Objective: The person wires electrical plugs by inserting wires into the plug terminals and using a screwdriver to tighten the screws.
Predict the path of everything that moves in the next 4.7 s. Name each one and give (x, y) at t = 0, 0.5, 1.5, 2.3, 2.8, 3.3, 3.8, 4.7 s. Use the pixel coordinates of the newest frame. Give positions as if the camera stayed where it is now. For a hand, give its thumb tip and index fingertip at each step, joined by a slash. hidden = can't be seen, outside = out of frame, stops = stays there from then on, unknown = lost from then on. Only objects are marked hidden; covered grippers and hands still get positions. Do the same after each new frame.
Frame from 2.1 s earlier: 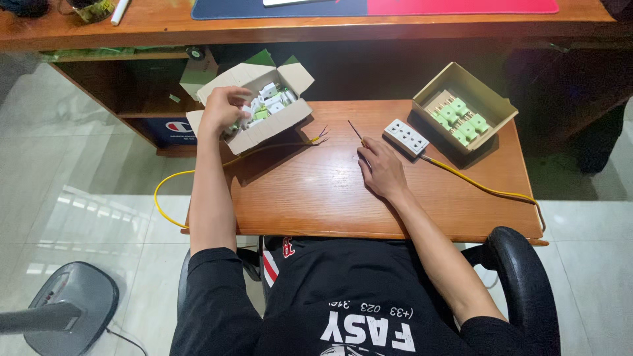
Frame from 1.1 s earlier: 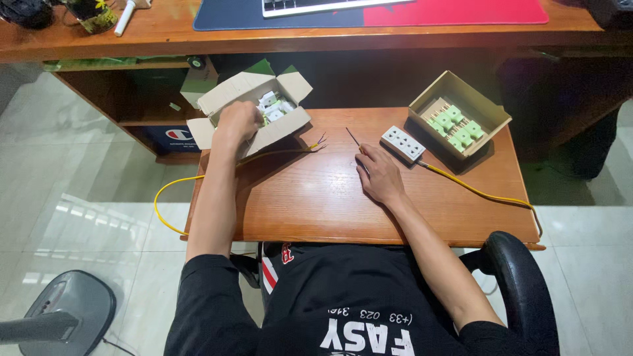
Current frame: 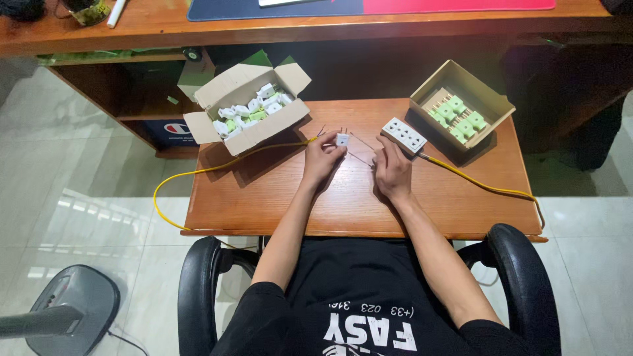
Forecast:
right hand: (380, 149)/(376, 136) (365, 158)/(364, 155) (373, 156)/(378, 147) (369, 159)/(370, 148) (381, 155)/(375, 141) (375, 159)/(377, 138) (379, 152)/(374, 143) (373, 161)/(377, 137)

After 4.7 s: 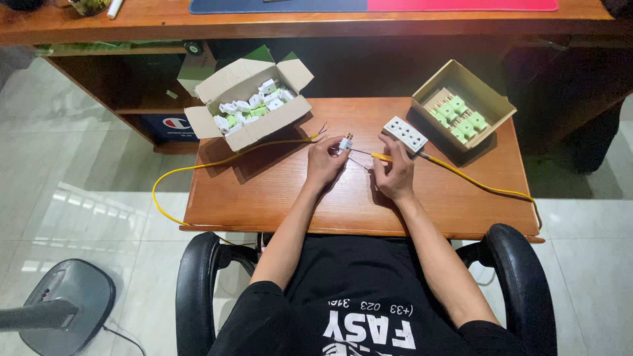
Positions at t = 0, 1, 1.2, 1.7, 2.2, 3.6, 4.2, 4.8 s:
left hand: (348, 151)/(344, 135) (348, 150)/(344, 135) (349, 151)/(344, 135) (345, 147)/(340, 132) (346, 145)/(343, 138) (350, 143)/(341, 132) (338, 141)/(340, 136) (347, 144)/(347, 137)
right hand: (374, 158)/(379, 134) (380, 151)/(378, 138) (373, 156)/(377, 135) (373, 153)/(372, 140) (367, 158)/(364, 151) stops

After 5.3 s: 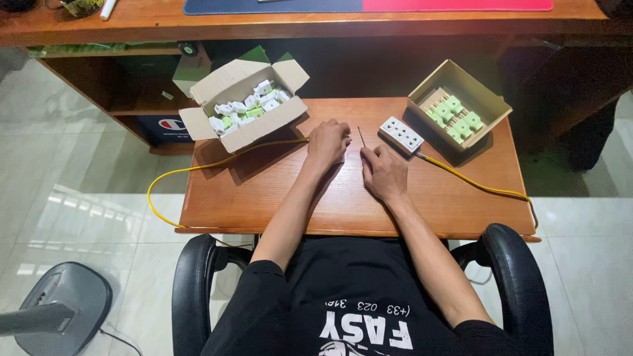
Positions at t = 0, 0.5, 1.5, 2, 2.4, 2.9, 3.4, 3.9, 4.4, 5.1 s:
yellow and red screwdriver: (365, 146) (365, 146) (363, 158) stops
left hand: (349, 139)/(347, 134) (351, 133)/(348, 131) (331, 140)/(329, 135) (335, 143)/(330, 138) (336, 144)/(334, 141) (340, 148)/(338, 143) (338, 148)/(338, 143) (340, 150)/(339, 145) (338, 149)/(337, 144) (339, 149)/(338, 138)
right hand: (362, 160)/(361, 151) (362, 161)/(361, 151) (362, 159)/(361, 154) (362, 160)/(360, 158) (365, 158)/(363, 156) (368, 155)/(368, 157) (376, 156)/(372, 154) (371, 159)/(377, 143) (376, 158)/(373, 143) (368, 158)/(369, 146)

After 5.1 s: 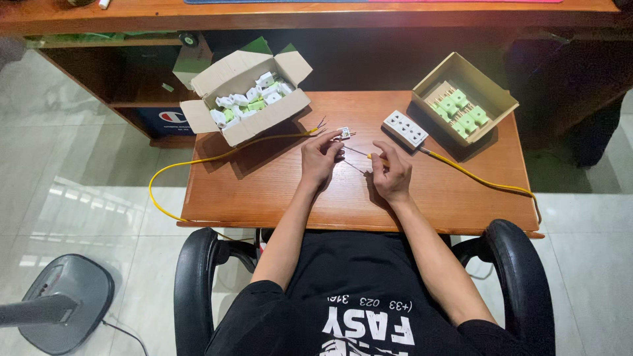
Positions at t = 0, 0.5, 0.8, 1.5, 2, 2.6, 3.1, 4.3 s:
yellow and red screwdriver: (369, 155) (371, 155) (371, 155) (371, 155) (370, 155) (370, 157) (376, 154) (388, 148)
left hand: (343, 143)/(342, 132) (344, 145)/(344, 132) (342, 142)/(342, 133) (342, 146)/(343, 127) (342, 149)/(339, 122) (342, 148)/(347, 134) (341, 148)/(345, 133) (354, 134)/(352, 133)
right hand: (372, 153)/(373, 141) (375, 153)/(376, 139) (374, 154)/(376, 140) (375, 155)/(373, 143) (374, 158)/(371, 143) (374, 156)/(375, 142) (384, 153)/(385, 139) (399, 146)/(400, 135)

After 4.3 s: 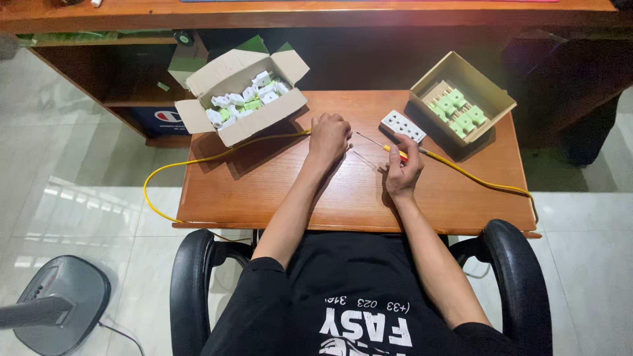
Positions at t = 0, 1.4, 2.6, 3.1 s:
left hand: (350, 133)/(348, 133) (346, 143)/(351, 138) stops
right hand: (395, 146)/(396, 134) (390, 146)/(386, 137) stops

